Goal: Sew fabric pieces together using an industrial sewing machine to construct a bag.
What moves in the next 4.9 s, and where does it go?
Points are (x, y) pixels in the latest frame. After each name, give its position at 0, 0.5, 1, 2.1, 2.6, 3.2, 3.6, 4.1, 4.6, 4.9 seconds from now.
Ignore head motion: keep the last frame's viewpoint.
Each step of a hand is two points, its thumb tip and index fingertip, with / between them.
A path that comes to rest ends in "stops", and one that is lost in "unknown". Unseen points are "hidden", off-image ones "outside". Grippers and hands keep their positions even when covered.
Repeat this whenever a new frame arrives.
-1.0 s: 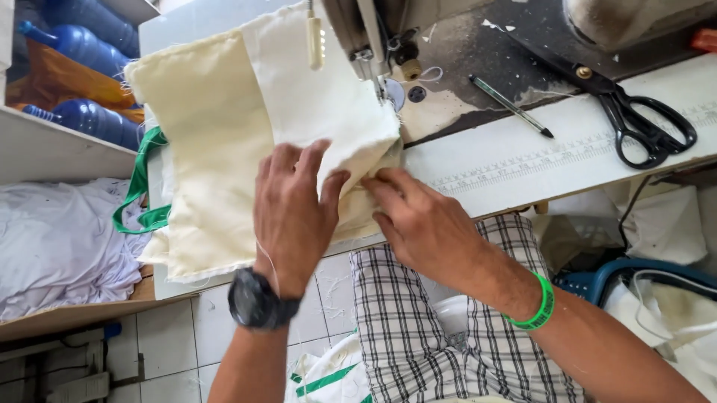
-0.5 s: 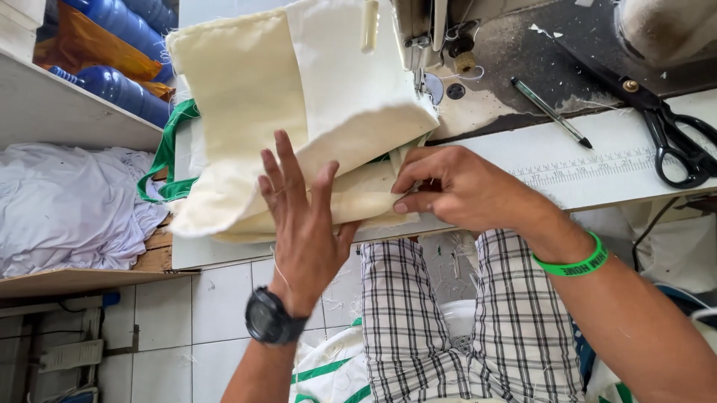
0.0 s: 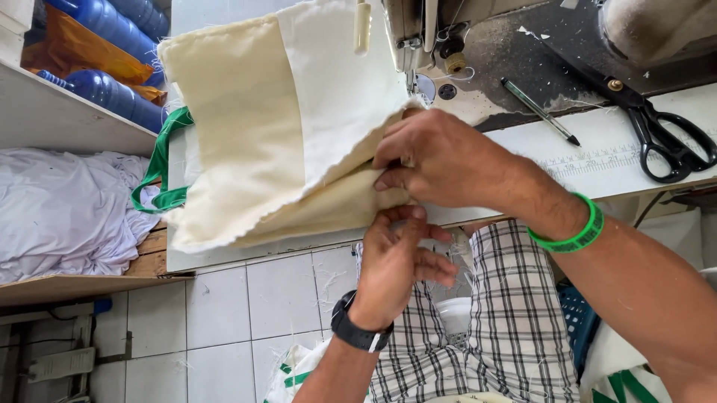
cream and white fabric bag with green handles: (294, 132) (296, 118) (296, 117) (312, 138) (319, 133) (320, 131) (320, 132) (318, 133) (328, 127) (315, 138)
left hand: (423, 208)/(426, 216) (412, 187)/(411, 177) (339, 181)/(338, 167) (392, 208)/(408, 179) (421, 206)/(389, 209) (381, 178)/(381, 147) (373, 177)/(380, 172) (382, 186)/(378, 180) (394, 146)/(400, 139) (360, 112)/(364, 95)
right hand: (377, 185)/(379, 179) (380, 159)/(383, 155) (400, 196)/(395, 191) (448, 223)/(445, 223) (448, 228)/(443, 222) (452, 227)/(445, 225) (450, 227)/(444, 224) (452, 230)/(447, 226) (448, 228)/(446, 223) (444, 231)/(438, 220)

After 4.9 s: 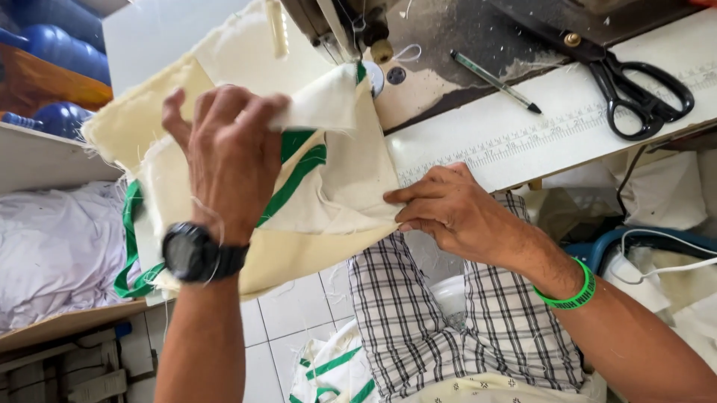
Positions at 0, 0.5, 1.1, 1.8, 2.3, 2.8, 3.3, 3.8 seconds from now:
left hand: (287, 125)/(284, 109) (370, 199)/(368, 192) (374, 219)/(379, 200) (387, 213)/(385, 203) (380, 202)/(377, 205) (369, 185)/(367, 199) (356, 173)/(352, 192) (378, 200)/(377, 201)

